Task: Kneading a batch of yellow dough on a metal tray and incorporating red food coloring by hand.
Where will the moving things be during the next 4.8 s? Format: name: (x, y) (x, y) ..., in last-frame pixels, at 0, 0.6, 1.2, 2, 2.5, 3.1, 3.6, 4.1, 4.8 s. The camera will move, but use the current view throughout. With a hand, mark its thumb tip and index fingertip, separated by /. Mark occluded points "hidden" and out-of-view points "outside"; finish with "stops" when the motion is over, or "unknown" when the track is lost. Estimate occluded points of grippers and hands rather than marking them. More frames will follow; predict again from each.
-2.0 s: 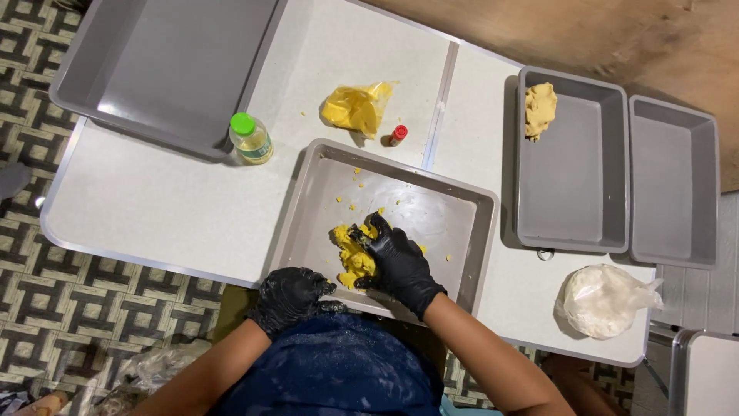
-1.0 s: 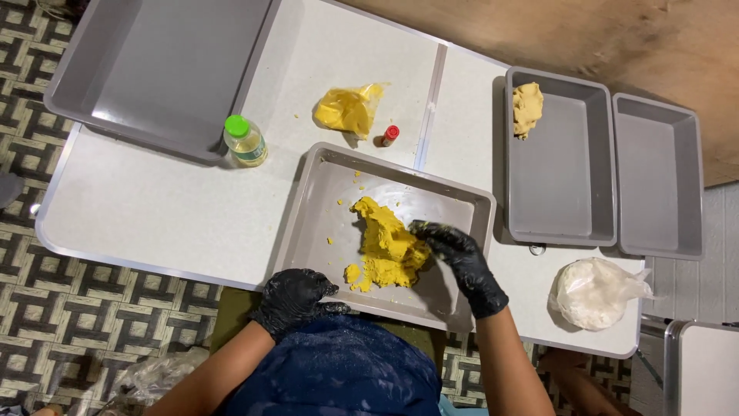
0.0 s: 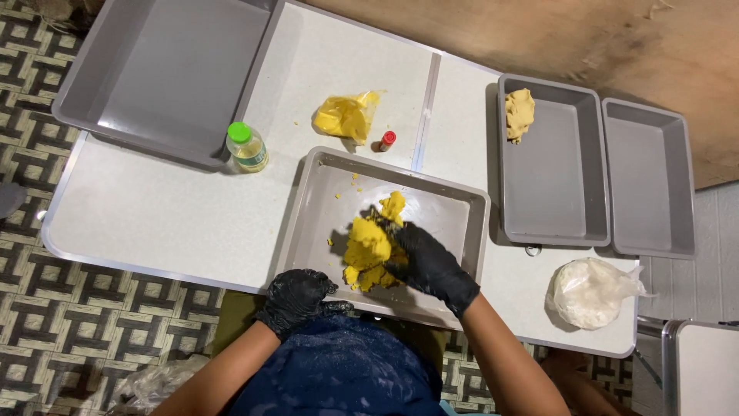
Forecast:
left hand: (341, 306)/(335, 281) (341, 304)/(335, 281) (340, 291)/(332, 271) (322, 292)/(327, 280) (333, 297)/(334, 281) (325, 290)/(334, 281) (319, 285)/(327, 284) (334, 292)/(327, 282) (342, 296)/(328, 268)
right hand: (373, 262)/(382, 226) (358, 274)/(385, 221) (410, 229)/(420, 200) (377, 262)/(380, 228) (417, 204)/(415, 190) (382, 213)/(373, 204) (360, 180)/(358, 171) (425, 258)/(416, 241) (406, 287)/(415, 267)

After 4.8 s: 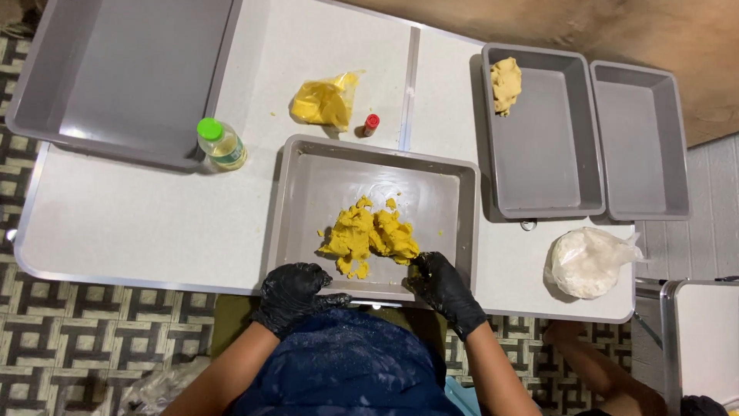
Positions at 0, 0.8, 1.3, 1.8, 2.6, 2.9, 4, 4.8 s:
yellow dough: (367, 236) (355, 223) (357, 215) (354, 220) (337, 209) (377, 207) (348, 213) (358, 214)
left hand: (342, 290)/(325, 263) (336, 301)/(324, 270) (338, 298)/(326, 272) (341, 296)/(329, 277) (344, 297)/(330, 282) (336, 295)/(328, 282) (318, 282)/(324, 274) (326, 293)/(321, 282)
right hand: (406, 276)/(414, 256) (334, 264)/(361, 241) (400, 231)/(406, 218) (364, 236)/(371, 212) (352, 203)/(356, 186) (393, 179)/(393, 166) (362, 219)/(362, 198) (365, 194)/(372, 174)

